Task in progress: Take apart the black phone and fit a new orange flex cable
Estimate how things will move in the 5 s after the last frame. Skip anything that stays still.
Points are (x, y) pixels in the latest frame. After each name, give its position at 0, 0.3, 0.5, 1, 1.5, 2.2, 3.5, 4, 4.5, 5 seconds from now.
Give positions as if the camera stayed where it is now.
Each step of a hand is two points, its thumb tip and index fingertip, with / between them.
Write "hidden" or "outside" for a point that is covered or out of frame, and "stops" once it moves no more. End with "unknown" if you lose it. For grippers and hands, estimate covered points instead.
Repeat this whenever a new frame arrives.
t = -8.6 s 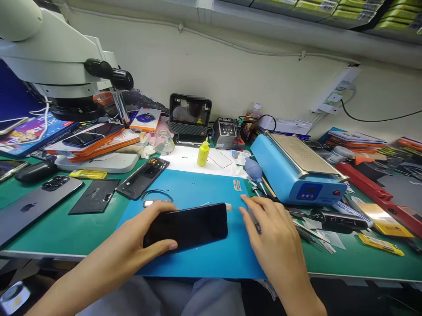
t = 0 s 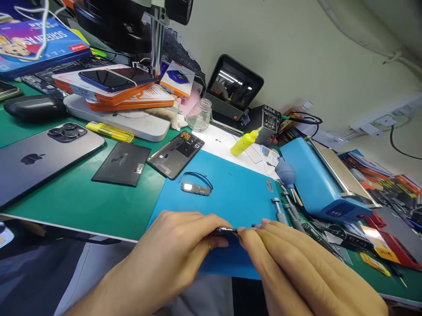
black phone with open back: (226, 232) (227, 231) (229, 232) (249, 234) (242, 231) (265, 259) (244, 233) (252, 255) (248, 258) (250, 255)
left hand: (215, 233)/(235, 240) (214, 232)/(237, 239) (214, 233)/(236, 240) (221, 228)/(234, 227) (218, 227)/(222, 216) (187, 250)/(218, 254) (198, 241)/(215, 199) (195, 245)/(212, 258) (185, 249)/(211, 246) (187, 250)/(211, 251)

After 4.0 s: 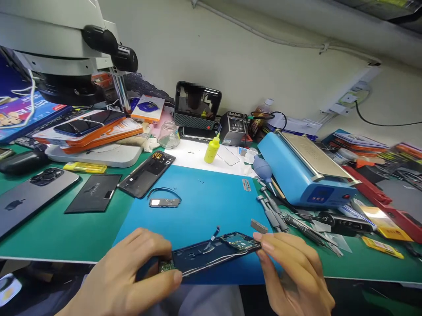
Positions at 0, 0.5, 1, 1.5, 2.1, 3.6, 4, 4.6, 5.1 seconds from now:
black phone with open back: (211, 254) (208, 257) (208, 253) (211, 232) (213, 230) (209, 235) (208, 236) (211, 236) (213, 236)
yellow squeeze bottle: (212, 149) (212, 149) (212, 149) (212, 149) (212, 149) (229, 248) (230, 247) (249, 251) (261, 256)
left hand: (159, 254)/(174, 264) (150, 260)/(170, 251) (151, 260)/(171, 256) (172, 242)/(184, 202) (171, 241)/(183, 204) (174, 244)/(180, 221) (173, 244)/(180, 220) (172, 244)/(178, 217) (175, 241)/(177, 218)
right hand: (264, 240)/(263, 240) (266, 245)/(263, 261) (263, 245)/(265, 251) (250, 216)/(245, 206) (211, 151)/(217, 142) (228, 250)/(214, 228) (234, 247)/(216, 228) (251, 255)/(235, 231) (261, 260)/(248, 232)

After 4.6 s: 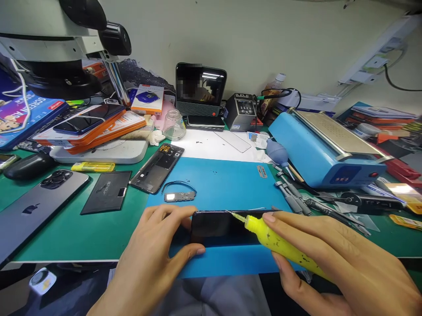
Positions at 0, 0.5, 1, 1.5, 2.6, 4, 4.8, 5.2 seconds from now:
black phone with open back: (232, 227) (235, 227) (236, 228) (232, 227) (228, 224) (228, 227) (237, 256) (235, 259)
yellow squeeze bottle: (280, 241) (295, 246) (305, 252) (269, 249) (241, 146) stops
left hand: (191, 236)/(196, 210) (195, 234)/(195, 211) (194, 234)/(192, 212) (189, 234)/(194, 208) (191, 234)/(197, 199) (191, 241)/(195, 203) (171, 237)/(200, 210) (198, 283)/(196, 218)
right hand: (282, 245)/(264, 223) (292, 250)/(278, 222) (285, 260)/(281, 223) (272, 251)/(260, 227) (260, 158)/(260, 150) (284, 213)/(273, 204) (288, 219)/(278, 190) (274, 298)/(261, 227)

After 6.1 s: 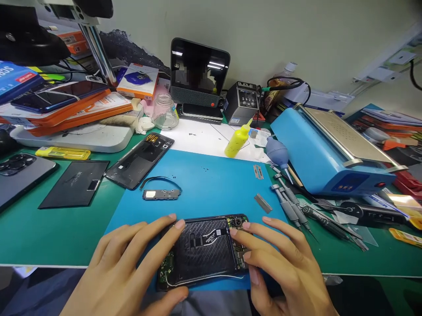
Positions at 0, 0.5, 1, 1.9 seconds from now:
black phone with open back: (206, 251) (204, 251) (208, 249) (214, 234)
right hand: (260, 258)/(245, 259) (256, 254)/(242, 256) (268, 246)/(257, 250) (290, 216)/(278, 200)

